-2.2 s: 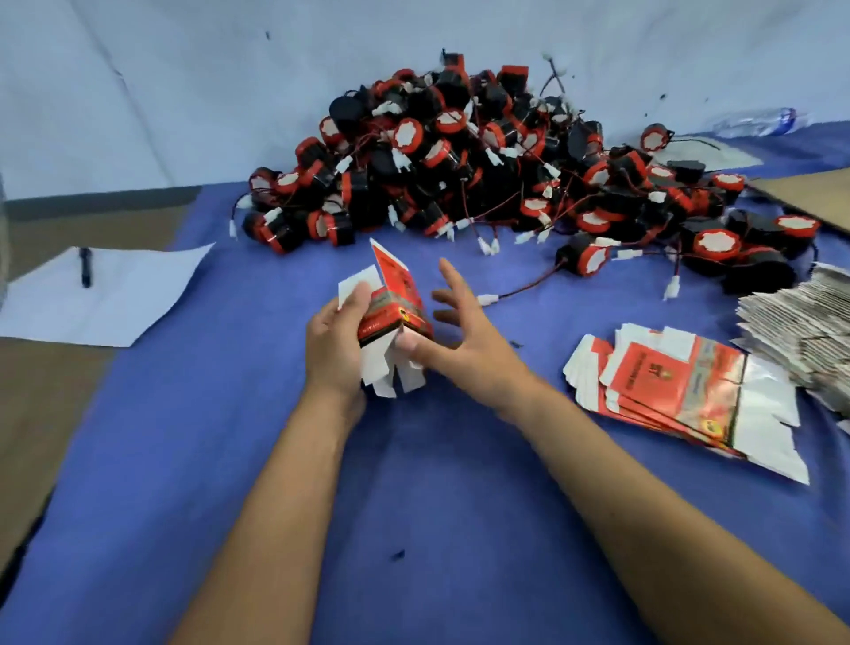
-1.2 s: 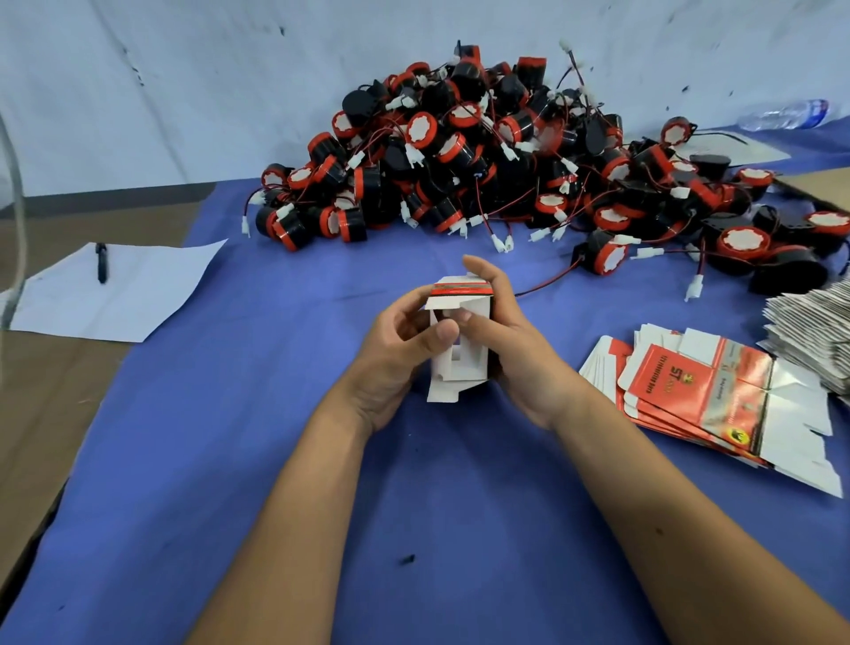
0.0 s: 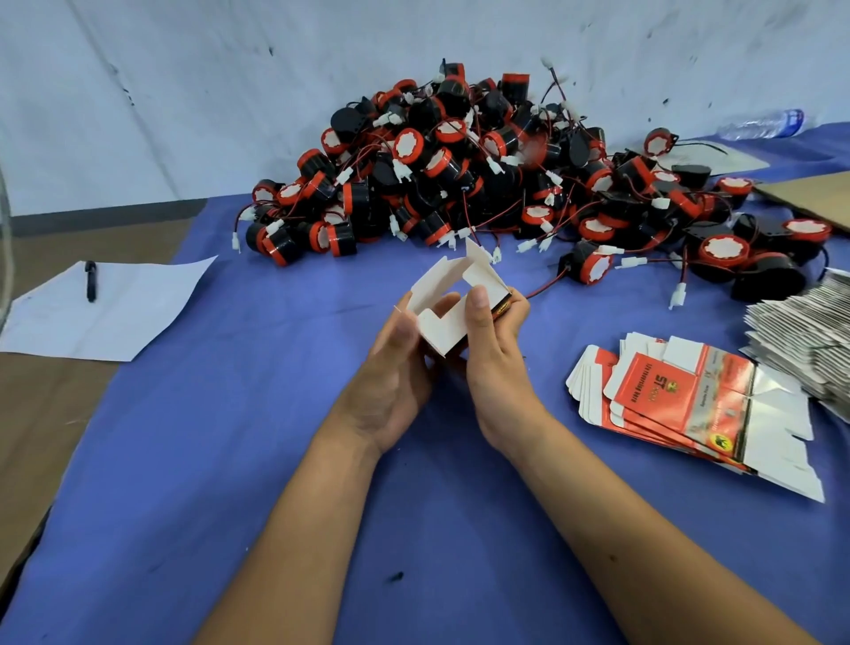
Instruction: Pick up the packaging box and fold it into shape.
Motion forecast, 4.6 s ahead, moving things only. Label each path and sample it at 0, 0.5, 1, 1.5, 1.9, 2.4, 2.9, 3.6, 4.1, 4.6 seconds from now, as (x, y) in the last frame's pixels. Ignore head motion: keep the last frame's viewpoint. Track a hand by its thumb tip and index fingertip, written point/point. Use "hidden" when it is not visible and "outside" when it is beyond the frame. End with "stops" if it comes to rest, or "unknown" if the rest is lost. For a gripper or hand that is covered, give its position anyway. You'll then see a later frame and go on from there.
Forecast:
red and white packaging box: (458, 303) (437, 318) (422, 348) (425, 348) (435, 338) (400, 324) (433, 336) (442, 338) (442, 315) (460, 325)
left hand: (425, 287)/(451, 288) (421, 295)/(426, 298) (421, 322)/(429, 309) (421, 319)/(417, 278) (414, 313)/(417, 296) (406, 307)/(422, 301) (427, 305)/(432, 274) (417, 300)/(448, 280) (404, 300)/(429, 280) (439, 321)/(423, 313)
right hand: (455, 291)/(459, 284) (450, 305)/(452, 303) (435, 323)/(429, 303) (431, 322)/(445, 293) (446, 316)/(443, 295) (420, 326)/(418, 292) (438, 328)/(437, 324) (442, 343)/(434, 330) (442, 351)/(455, 325) (562, 251)/(554, 251)

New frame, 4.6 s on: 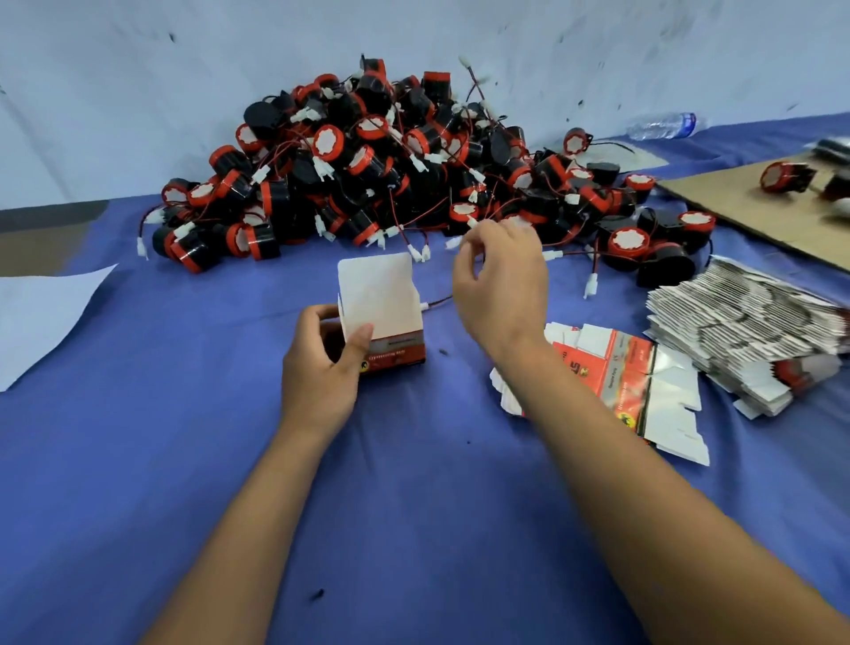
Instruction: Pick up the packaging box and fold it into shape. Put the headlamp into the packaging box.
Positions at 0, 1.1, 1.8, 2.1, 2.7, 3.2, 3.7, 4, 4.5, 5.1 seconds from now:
red and white packaging box: (384, 326) (333, 319) (352, 366) (348, 363) (366, 346) (362, 339) (360, 339) (365, 335) (365, 302) (367, 321)
red and black headlamp: hidden (417, 313) (340, 321) (337, 321) (356, 341) (357, 339) hidden hidden hidden hidden
left hand: (362, 323)/(345, 316) (306, 316)/(288, 320) (315, 321)/(323, 342) (308, 321)/(327, 332) (337, 331)/(332, 333) (341, 326)/(330, 341) (353, 331)/(348, 348) (350, 337)/(354, 350) (363, 343)/(358, 357) (370, 331)/(364, 350)
right hand: (477, 248)/(471, 247) (411, 340)/(413, 288) (340, 350)/(332, 298) (354, 332)/(356, 306) (380, 284)/(413, 265) (375, 282)/(383, 293) (370, 308)/(377, 319) (380, 321)/(379, 332) (362, 328)/(359, 352) (373, 327)/(368, 337)

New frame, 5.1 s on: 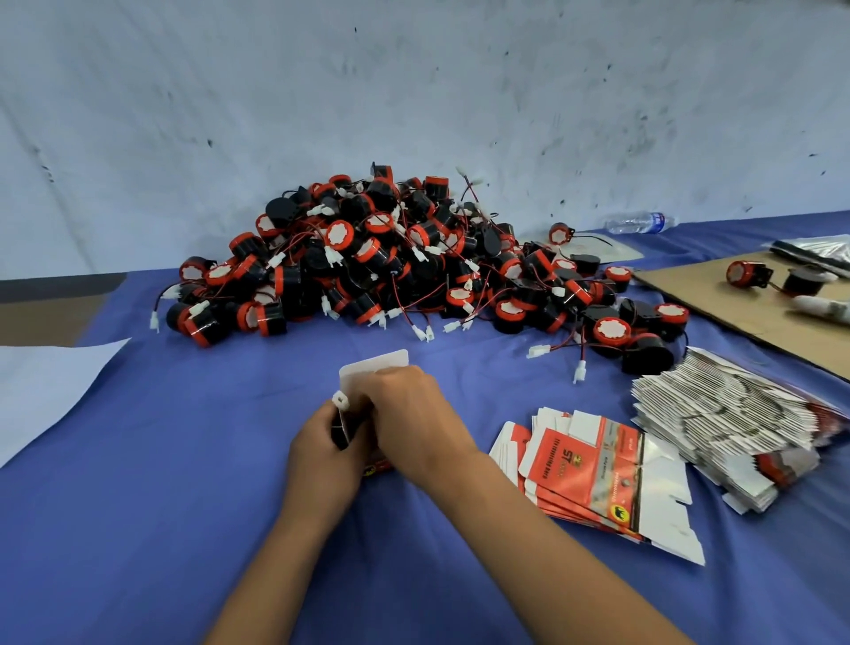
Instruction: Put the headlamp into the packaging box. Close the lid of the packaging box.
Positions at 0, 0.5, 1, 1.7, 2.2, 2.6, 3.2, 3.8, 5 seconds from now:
red and white packaging box: (369, 406) (371, 405) (379, 422) (379, 414) (376, 407) (384, 433) (391, 435) (390, 433) (368, 442)
left hand: (371, 415)/(365, 434) (372, 418)/(370, 427) (388, 430)/(378, 432) (386, 471)/(377, 441) (376, 470)/(376, 432) (366, 473)/(374, 428) (364, 470)/(377, 426) (354, 450)/(374, 417) (356, 457)/(367, 415)
right hand: (375, 411)/(370, 422) (363, 404)/(352, 441) (354, 381)/(368, 427) (388, 423)/(380, 428) (364, 443)/(378, 465) (373, 439)/(365, 450) (376, 427)/(380, 420) (411, 405)/(404, 391) (364, 456)/(367, 422)

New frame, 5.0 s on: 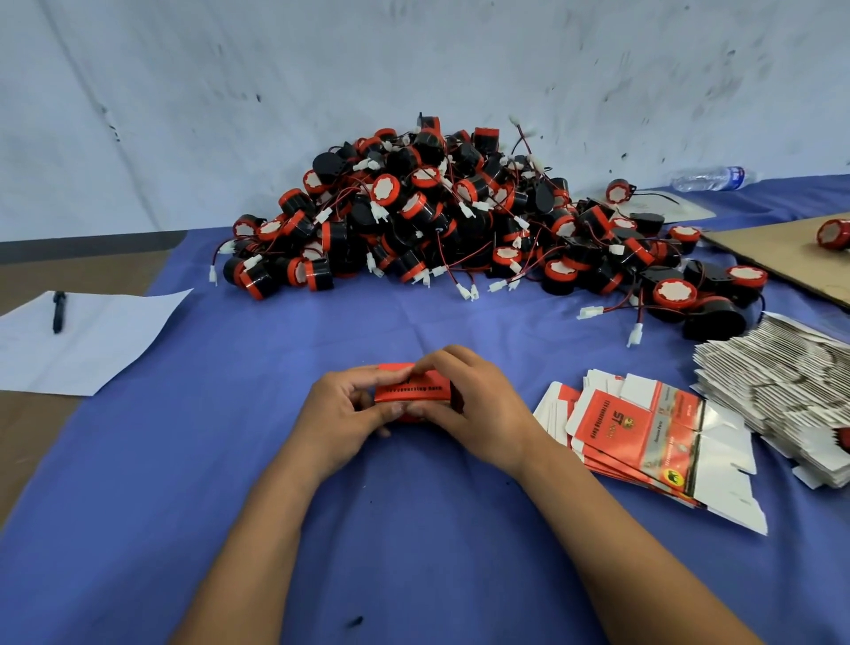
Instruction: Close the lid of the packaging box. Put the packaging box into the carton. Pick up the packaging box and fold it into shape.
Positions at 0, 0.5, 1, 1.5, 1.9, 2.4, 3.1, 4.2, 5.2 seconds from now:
red and white packaging box: (413, 392) (417, 395) (413, 392) (414, 384) (417, 379) outside hidden hidden hidden
red and white packaging box: (657, 436) (657, 436) (657, 436) (657, 436) (657, 436) (657, 436) (657, 436) (494, 334) (440, 387)
left hand: (401, 407)/(413, 366) (411, 427)/(407, 344) (400, 399)/(394, 382) (389, 402)/(394, 393) (419, 392)/(405, 383) outside (639, 398)/(647, 396) (450, 273)/(489, 313) (410, 326)/(454, 351)
right hand: (409, 405)/(413, 374) (423, 383)/(414, 362) (438, 388)/(417, 377) (439, 391)/(439, 389) (449, 417)/(431, 387) outside (730, 473)/(719, 380) (497, 297)/(454, 315) (442, 366)/(427, 336)

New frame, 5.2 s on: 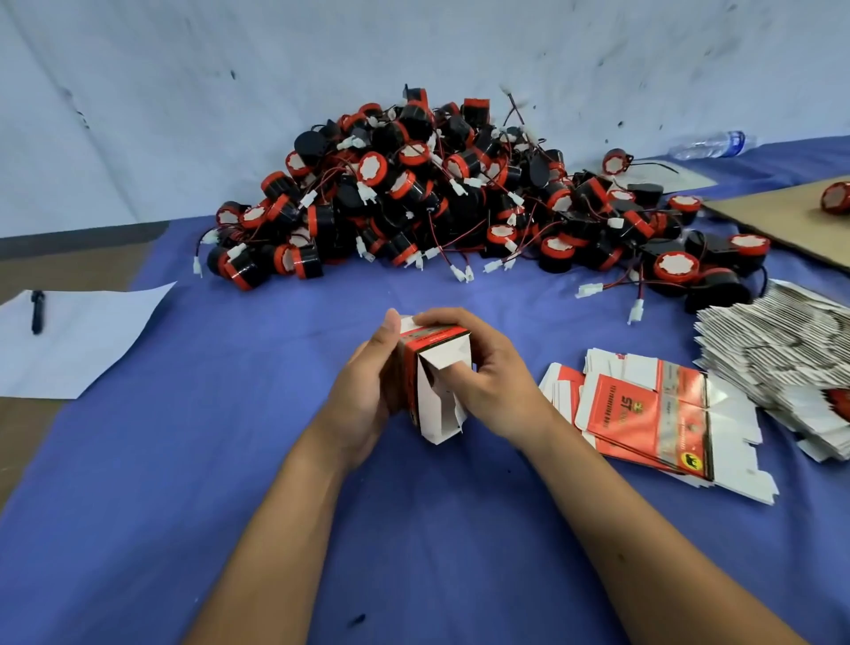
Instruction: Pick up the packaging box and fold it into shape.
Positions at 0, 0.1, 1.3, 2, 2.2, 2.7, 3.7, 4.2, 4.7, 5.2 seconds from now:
red and white packaging box: (436, 375) (439, 365) (436, 343) (426, 349) (436, 333) (368, 331) (424, 328) (431, 320) (555, 282) (511, 273)
red and black headlamp: (673, 269) (673, 269) (673, 269) (673, 269) (673, 269) (673, 269) (673, 269) (673, 269) (608, 276) (549, 282)
left hand: (401, 312)/(449, 336) (385, 308)/(435, 329) (440, 335)/(417, 309) (420, 339)/(413, 309) (405, 332)/(409, 316) (358, 327)/(348, 292) (379, 320)/(404, 304) (437, 329)/(403, 312) (530, 272)/(530, 296) (484, 267)/(486, 280)
right hand: (436, 353)/(420, 321) (442, 338)/(432, 317) (456, 315)/(464, 329) (431, 343)/(436, 317) (448, 326)/(459, 315) (394, 368)/(398, 383) (429, 340)/(430, 321) (441, 386)/(411, 362) (647, 259)/(682, 235) (524, 246)/(562, 248)

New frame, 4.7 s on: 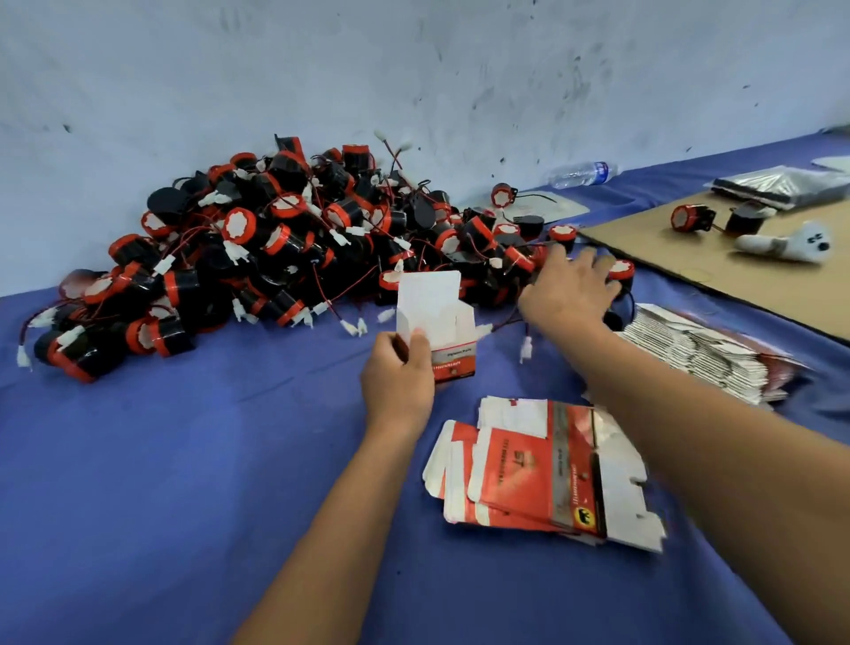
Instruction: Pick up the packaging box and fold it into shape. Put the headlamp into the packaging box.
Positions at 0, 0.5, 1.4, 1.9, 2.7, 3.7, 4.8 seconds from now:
red and white packaging box: (440, 335) (396, 329) (208, 461) (250, 513) (239, 452) (271, 441) (272, 421)
red and black headlamp: (481, 322) (446, 324) (254, 446) (42, 523) (196, 508) hidden hidden
left hand: (413, 327)/(418, 351) (367, 325)/(372, 338) (163, 491)/(157, 475) (205, 449)/(216, 436) (223, 469)/(227, 445) (269, 440)/(261, 474) (263, 462)/(248, 488)
right hand: (531, 295)/(558, 269) (414, 293)/(455, 288) (258, 459)/(304, 423) (81, 474)/(187, 452) (253, 467)/(262, 453) (278, 433)/(277, 449) (277, 455)/(271, 471)

